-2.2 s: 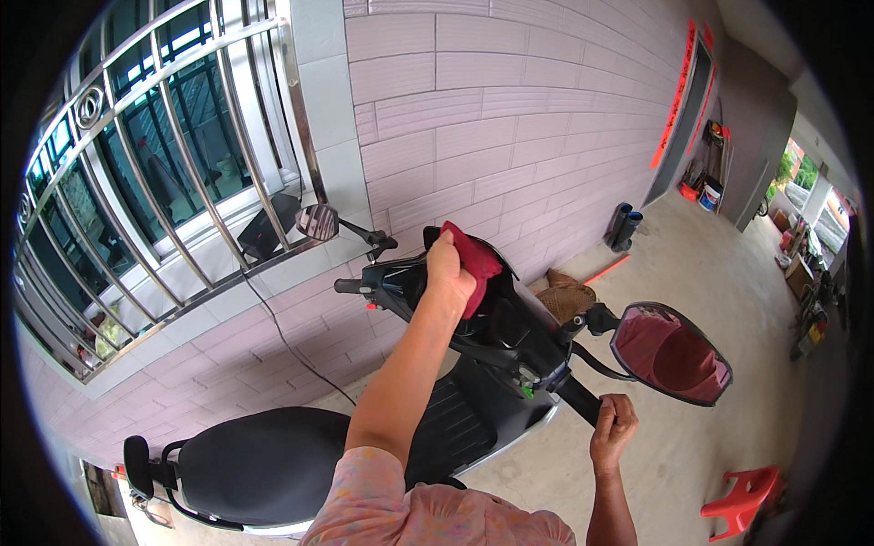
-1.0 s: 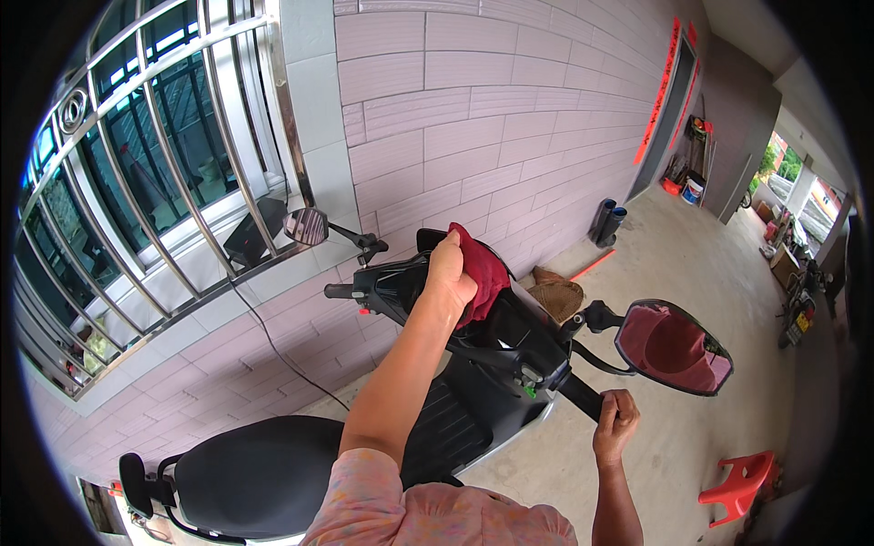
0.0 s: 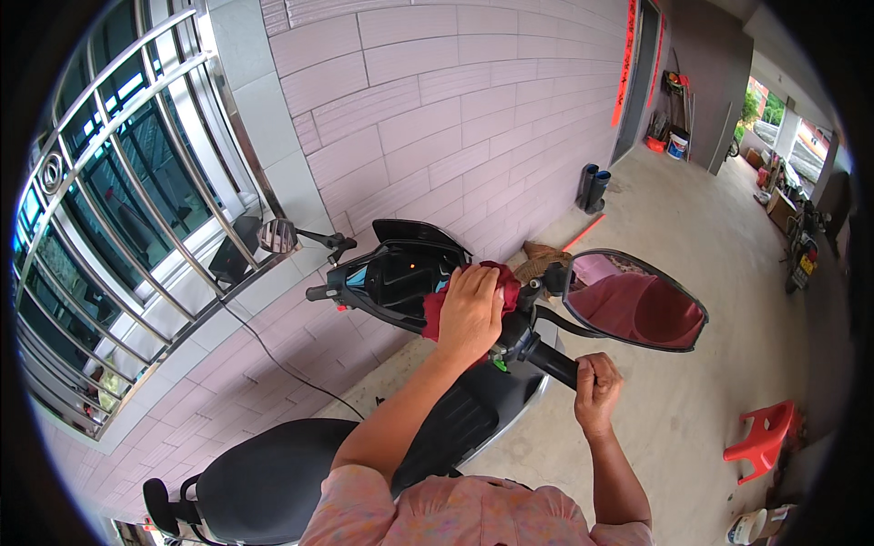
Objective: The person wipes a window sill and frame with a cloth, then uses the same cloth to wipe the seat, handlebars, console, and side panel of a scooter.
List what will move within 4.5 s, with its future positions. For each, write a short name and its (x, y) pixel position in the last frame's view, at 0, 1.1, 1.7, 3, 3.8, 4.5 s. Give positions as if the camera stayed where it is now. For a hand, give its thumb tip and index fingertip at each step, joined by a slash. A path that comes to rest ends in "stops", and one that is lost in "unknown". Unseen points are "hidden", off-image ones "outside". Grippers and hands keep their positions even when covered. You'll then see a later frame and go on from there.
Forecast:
dark red cloth: (471, 298) (469, 306) (425, 326) (341, 283) (354, 279) (376, 280)
black scooter handlebars: (426, 289) (424, 287) (434, 295) (448, 290) (446, 294) (452, 295)
left hand: (500, 290)/(496, 268) (495, 296)/(496, 280) (430, 330)/(401, 317) (346, 290)/(340, 272) (391, 247)/(388, 255) (385, 286)/(370, 272)
right hand: (586, 360)/(584, 365) (586, 359)/(585, 364) (602, 358)/(594, 363) (613, 362)/(606, 369) stops

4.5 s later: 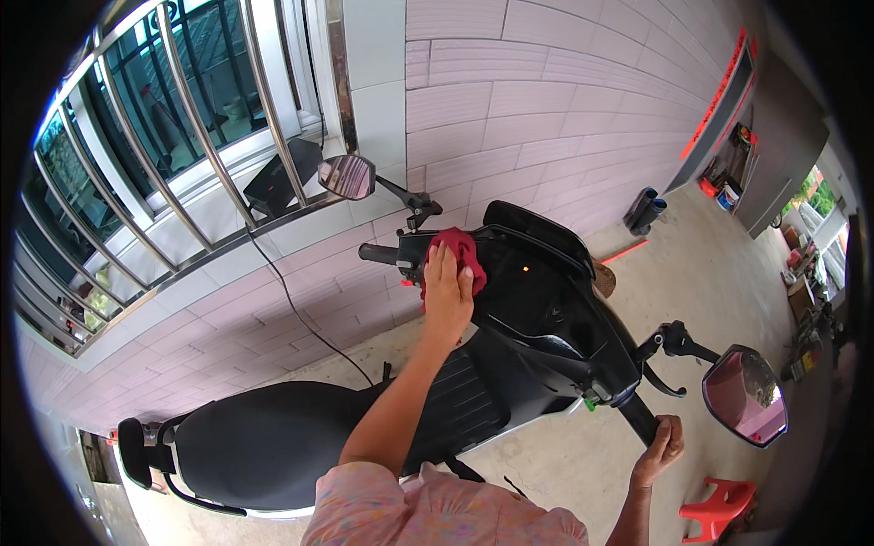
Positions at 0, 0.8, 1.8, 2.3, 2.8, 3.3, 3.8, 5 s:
dark red cloth: (455, 259) (506, 356) (393, 276) (371, 277) (483, 389) (524, 367) (528, 406) (557, 373)
black scooter handlebars: (533, 300) (522, 296) (530, 303) (528, 302) (526, 297) (515, 300) (525, 304) (540, 310)
left hand: (465, 271)/(450, 248) (494, 356)/(495, 335) (397, 240)/(397, 245) (346, 263)/(359, 260) (457, 368)/(474, 363) (522, 356)/(536, 350) (517, 386)/(521, 385) (579, 387)/(578, 381)

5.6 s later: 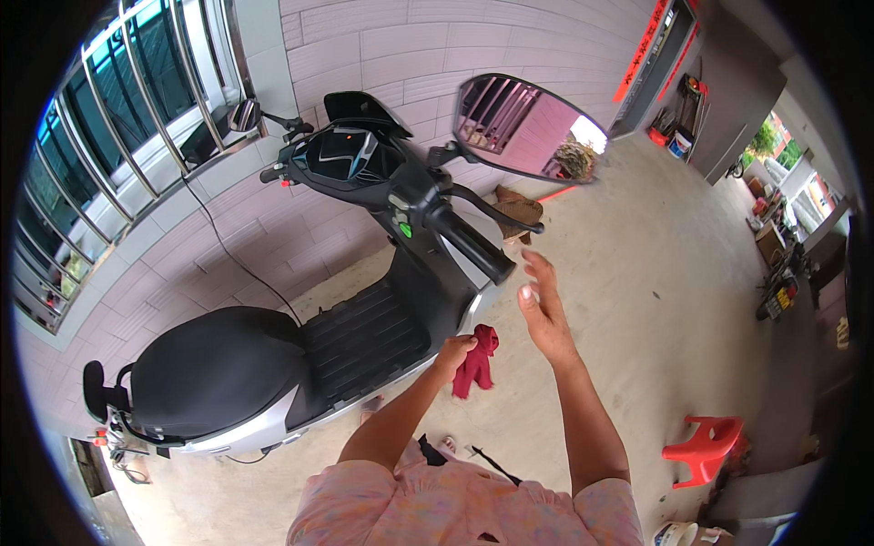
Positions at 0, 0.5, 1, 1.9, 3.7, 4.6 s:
dark red cloth: (475, 359) (507, 348) (569, 324) (555, 221) (444, 227) (398, 216)
black scooter handlebars: (369, 171) (369, 171) (369, 171) (369, 171) (357, 200) (337, 216)
left hand: (469, 335)/(474, 339) (507, 330)/(516, 334) (572, 332)/(576, 328) (438, 325)/(435, 320) (442, 293)/(419, 300) (444, 333)/(431, 347)
right hand: (518, 287)/(519, 261) (536, 390)/(521, 392) (557, 348)/(541, 343) (553, 206)/(536, 203) (440, 241)/(423, 231) (385, 203)/(390, 208)

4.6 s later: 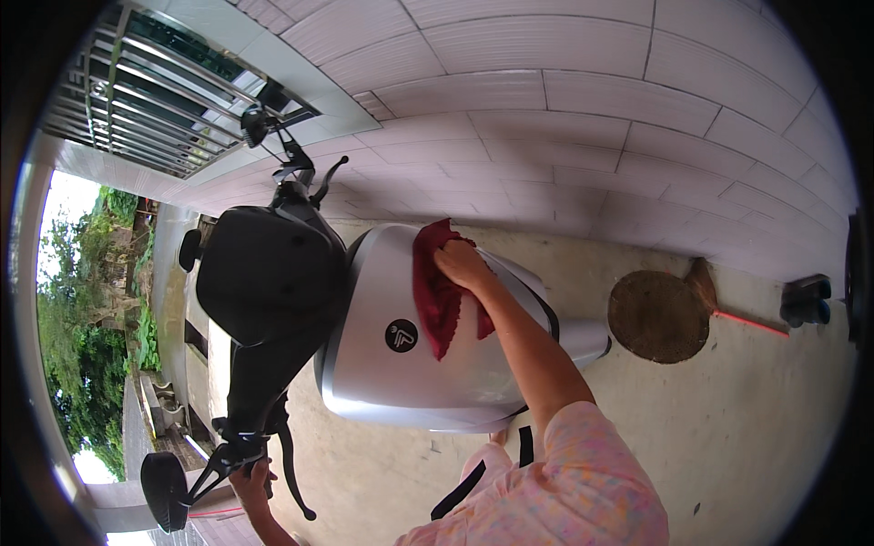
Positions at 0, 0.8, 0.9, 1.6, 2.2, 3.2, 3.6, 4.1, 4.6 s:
dark red cloth: (441, 284) (508, 341) (500, 346) (499, 309) (529, 345) (409, 382) (465, 399) (487, 414) (455, 412)
black scooter handlebars: (270, 321) (269, 319) (267, 321) (264, 315) (268, 318) (266, 344) stops
left hand: (260, 459)/(259, 453) (254, 459)/(254, 455) (255, 457)/(254, 454) (247, 456)/(251, 457) (251, 445)/(249, 434) (257, 439)/(259, 429) (253, 440)/(255, 432) (249, 440)/(248, 426) (247, 439)/(249, 427)
right hand: (437, 258)/(446, 264) (485, 355)/(490, 334) (478, 355)/(483, 333) (498, 303)/(508, 307) (523, 340)/(526, 320) (362, 390)/(375, 368) (427, 404)/(439, 390) (490, 405)/(513, 399) (486, 413)/(482, 391)

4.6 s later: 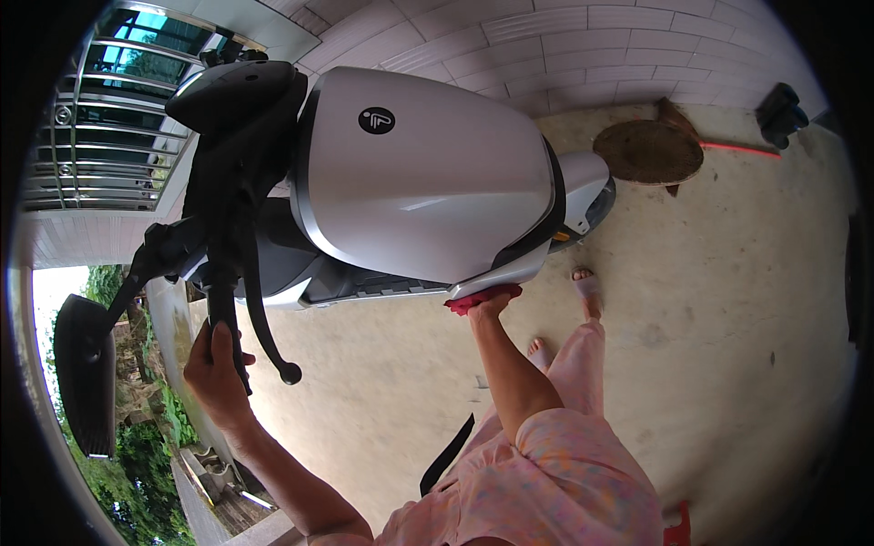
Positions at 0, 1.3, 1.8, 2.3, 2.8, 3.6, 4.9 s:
dark red cloth: (483, 298) (527, 262) (508, 314) (483, 265) (506, 175) (443, 115) (500, 130)
black scooter handlebars: (235, 161) (231, 177) (236, 157) (236, 160) (235, 163) (238, 240) hidden
left hand: (217, 324)/(223, 318) (225, 313)/(232, 308) (220, 316)/(228, 314) (222, 317)/(225, 311) (227, 329)/(225, 321) (226, 394)/(249, 411) unknown
right hand: (517, 282)/(503, 264) (546, 248)/(531, 245) (521, 299)/(517, 293) (488, 257)/(491, 239) (508, 154)/(514, 145) (440, 154)/(419, 124) (494, 126)/(494, 135)

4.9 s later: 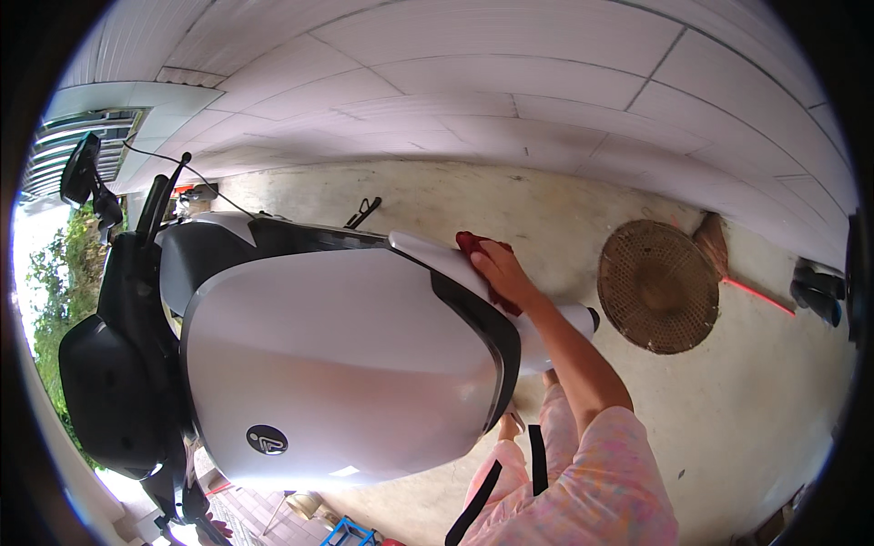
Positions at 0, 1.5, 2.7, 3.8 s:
dark red cloth: (481, 259) (566, 326) (528, 312) (527, 360)
right hand: (473, 257)/(472, 257) (546, 347)/(561, 325) (514, 302)/(520, 301) (518, 364)/(535, 358)

